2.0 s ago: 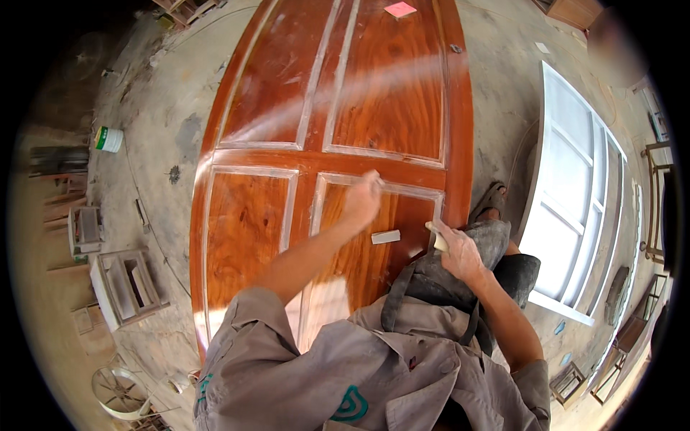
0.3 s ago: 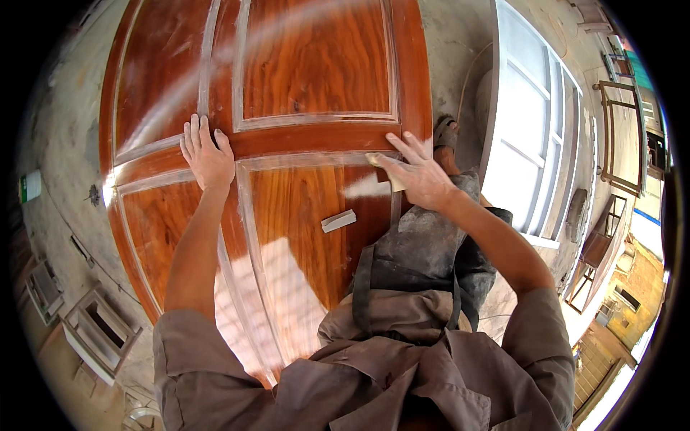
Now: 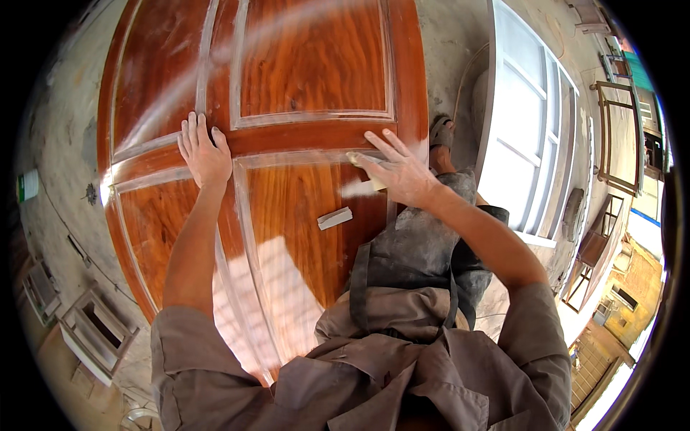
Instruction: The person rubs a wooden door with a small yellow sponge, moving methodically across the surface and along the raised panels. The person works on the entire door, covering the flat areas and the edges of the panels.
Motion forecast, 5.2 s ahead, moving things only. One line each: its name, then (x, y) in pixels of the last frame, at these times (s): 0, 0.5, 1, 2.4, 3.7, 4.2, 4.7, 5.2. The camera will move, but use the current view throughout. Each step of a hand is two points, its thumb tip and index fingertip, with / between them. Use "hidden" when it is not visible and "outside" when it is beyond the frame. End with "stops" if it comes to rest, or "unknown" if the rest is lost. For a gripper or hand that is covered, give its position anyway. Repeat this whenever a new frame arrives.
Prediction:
small folded yellow sanding sponge: (371, 175) (384, 167) (368, 169) (385, 176) (358, 134) (363, 137) (402, 133) (360, 135)
right hand: (384, 176)/(357, 154) (398, 172)/(368, 149) (376, 173)/(348, 152) (391, 191)/(395, 160) (366, 142)/(349, 123) (386, 144)/(351, 117) (410, 140)/(377, 117) (373, 141)/(343, 118)

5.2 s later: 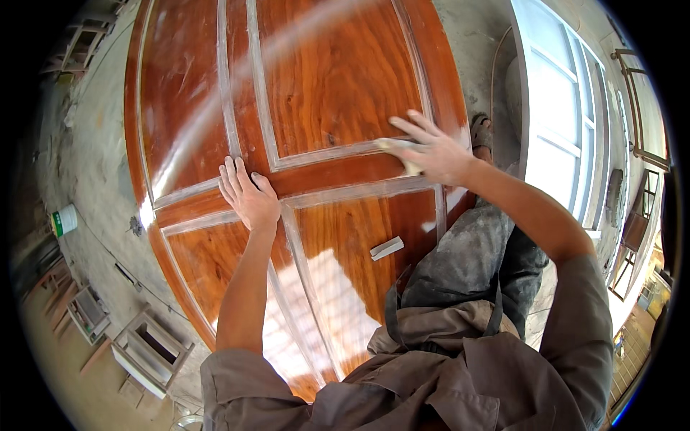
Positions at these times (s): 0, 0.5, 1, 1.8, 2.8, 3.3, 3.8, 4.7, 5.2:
small folded yellow sanding sponge: (402, 159) (313, 173) (335, 171) (443, 148) (435, 145) (408, 145) (338, 154) (313, 170) (392, 160)
right hand: (416, 163)/(383, 146) (329, 179)/(295, 162) (351, 179)/(318, 161) (441, 152)/(422, 145) (435, 135)/(428, 123) (401, 143)/(406, 139) (344, 149)/(344, 150) (300, 160)/(296, 158) (377, 146)/(387, 143)

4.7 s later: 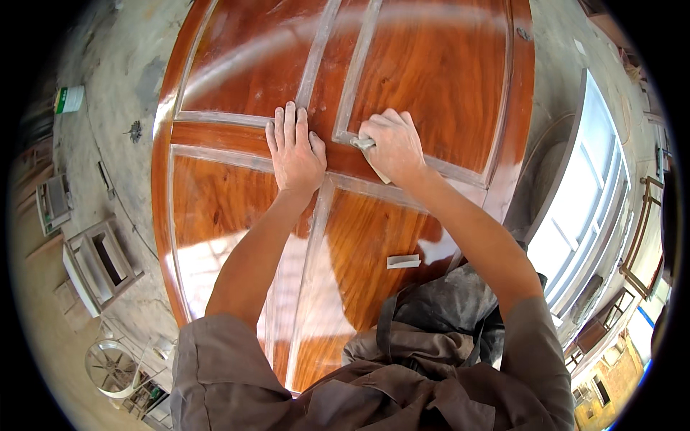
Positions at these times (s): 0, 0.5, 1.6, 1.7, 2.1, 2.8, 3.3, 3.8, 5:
small folded yellow sanding sponge: (369, 154) (445, 182) (380, 56) (371, 76) (355, 123) (460, 190) (478, 172) (468, 177) (459, 200)
right hand: (361, 139)/(358, 135) (438, 163)/(448, 165) (378, 35)/(381, 38) (370, 48)/(375, 50) (353, 97)/(359, 97) (438, 214)/(466, 187) (475, 190)/(491, 167) (467, 199)/(474, 174) (454, 213)/(457, 189)

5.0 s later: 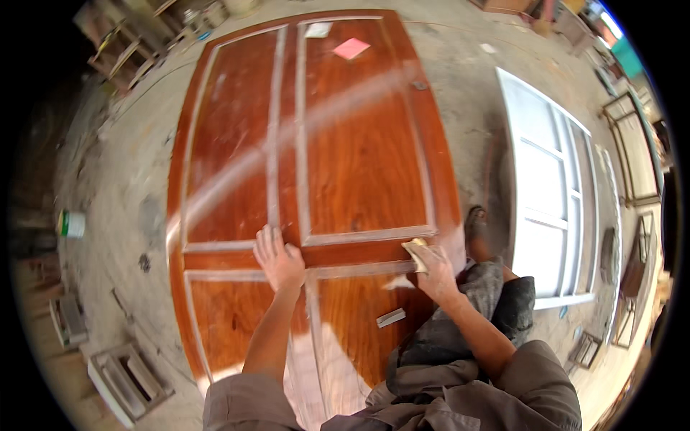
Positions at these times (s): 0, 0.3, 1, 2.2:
small folded yellow sanding sponge: (416, 253) (425, 242) (434, 247) (428, 240)
right hand: (418, 265)/(409, 246) (425, 252)/(428, 234) (432, 262)/(448, 229) (437, 254)/(425, 225)

